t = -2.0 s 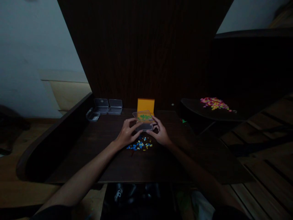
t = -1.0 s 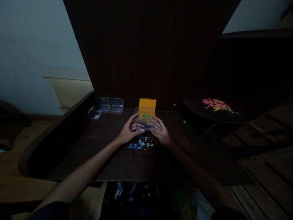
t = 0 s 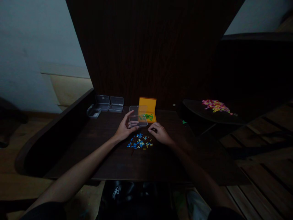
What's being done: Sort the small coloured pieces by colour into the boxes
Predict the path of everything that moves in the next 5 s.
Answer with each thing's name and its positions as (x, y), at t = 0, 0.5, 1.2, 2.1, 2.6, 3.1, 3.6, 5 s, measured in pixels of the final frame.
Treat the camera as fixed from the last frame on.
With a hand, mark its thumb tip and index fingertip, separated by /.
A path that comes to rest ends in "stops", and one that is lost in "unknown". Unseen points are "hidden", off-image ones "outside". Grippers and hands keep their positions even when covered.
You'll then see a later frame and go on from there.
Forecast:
clear plastic hinged box: (138, 119) (146, 125) (133, 117) (146, 126) (140, 122) (136, 120) (138, 121) (146, 128)
left hand: (139, 128)/(134, 111) (146, 135)/(142, 117) (136, 125)/(130, 111) (145, 136)/(142, 120) (141, 132)/(137, 117) (137, 128)/(133, 114) (139, 130)/(135, 116) (145, 138)/(144, 122)
right hand: (149, 130)/(148, 131) (150, 126)/(148, 127) (148, 133)/(147, 133) (150, 128)/(149, 127) (152, 128)/(150, 127) (150, 138)/(150, 138) (153, 138)/(151, 138) (152, 131)/(149, 131)

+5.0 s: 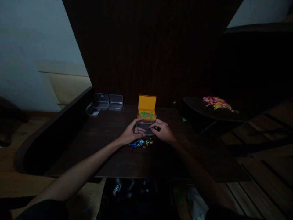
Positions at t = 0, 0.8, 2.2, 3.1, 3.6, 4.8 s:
clear plastic hinged box: (146, 126) (138, 120) (146, 127) (141, 122) (142, 123) (143, 125)
left hand: (145, 136)/(143, 120) (139, 128)/(135, 115) (146, 137)/(144, 121) (141, 132)/(139, 116) (142, 132)/(139, 117) (143, 134)/(141, 118)
right hand: (152, 129)/(149, 129) (153, 136)/(152, 138) (151, 127)/(149, 127) (157, 144)/(159, 142) (152, 138)/(152, 137) (152, 127)/(151, 127)

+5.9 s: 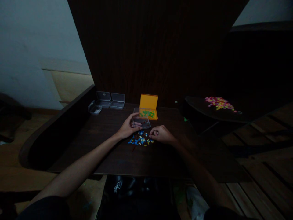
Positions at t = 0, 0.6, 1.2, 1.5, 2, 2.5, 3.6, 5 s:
clear plastic hinged box: (141, 120) (141, 120) (142, 120) (142, 120) (142, 120) (147, 126) stops
left hand: (142, 129)/(139, 114) (142, 129)/(139, 115) (142, 129)/(139, 115) (142, 129)/(139, 115) (142, 130)/(140, 115) (147, 136)/(146, 119) stops
right hand: (150, 137)/(150, 136) (150, 136)/(149, 136) (150, 137)/(149, 136) (150, 137)/(149, 136) (151, 136)/(151, 135) (151, 132)/(150, 131) (149, 130)/(147, 130) (147, 130)/(145, 130)

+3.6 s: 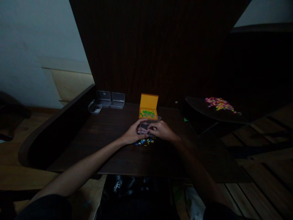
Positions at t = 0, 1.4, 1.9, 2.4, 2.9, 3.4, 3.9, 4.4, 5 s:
clear plastic hinged box: (148, 126) (148, 127) (148, 126) (141, 120) (141, 119) (141, 120) (141, 119) (141, 120) (145, 124)
left hand: (149, 137)/(148, 121) (148, 137)/(148, 121) (148, 137)/(148, 120) (142, 129)/(140, 114) (142, 129)/(139, 114) (142, 129)/(140, 114) (142, 129)/(140, 114) (142, 129)/(140, 114) (145, 133)/(144, 117)
right hand: (149, 130)/(147, 130) (147, 130)/(145, 130) (150, 127)/(145, 125) (154, 137)/(152, 136) (151, 134)/(148, 133) (150, 135)/(147, 134) (150, 135)/(148, 134) (149, 136)/(149, 136) (152, 128)/(151, 129)

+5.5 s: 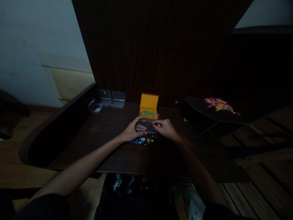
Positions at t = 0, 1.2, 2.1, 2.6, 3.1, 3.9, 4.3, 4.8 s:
right hand: (153, 126)/(151, 125) (152, 127)/(149, 126) (152, 127)/(150, 127) (152, 128)/(150, 127) (152, 129)/(151, 129) (152, 133)/(152, 132) (152, 128)/(150, 128) (157, 133)/(151, 132)

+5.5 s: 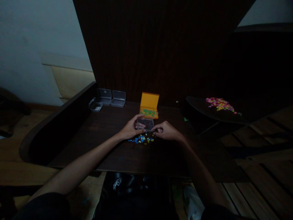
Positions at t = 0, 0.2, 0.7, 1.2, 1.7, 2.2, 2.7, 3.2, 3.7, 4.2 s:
clear plastic hinged box: (145, 123) (145, 122) (145, 122) (145, 122) (145, 122) (145, 122) (145, 122) (145, 122) (141, 119) (141, 118)
left hand: (146, 132)/(145, 116) (146, 132)/(145, 116) (146, 132)/(145, 116) (146, 132)/(145, 117) (146, 132)/(144, 116) (146, 131)/(144, 116) (146, 131)/(144, 116) (146, 132)/(144, 116) (142, 128)/(141, 114) (142, 127)/(140, 113)
right hand: (155, 134)/(151, 132) (154, 132)/(150, 128) (151, 133)/(150, 127) (151, 135)/(147, 127) (151, 135)/(147, 128) (151, 134)/(148, 126) (151, 134)/(147, 128) (151, 134)/(147, 127) (157, 133)/(156, 132) (156, 135)/(151, 135)

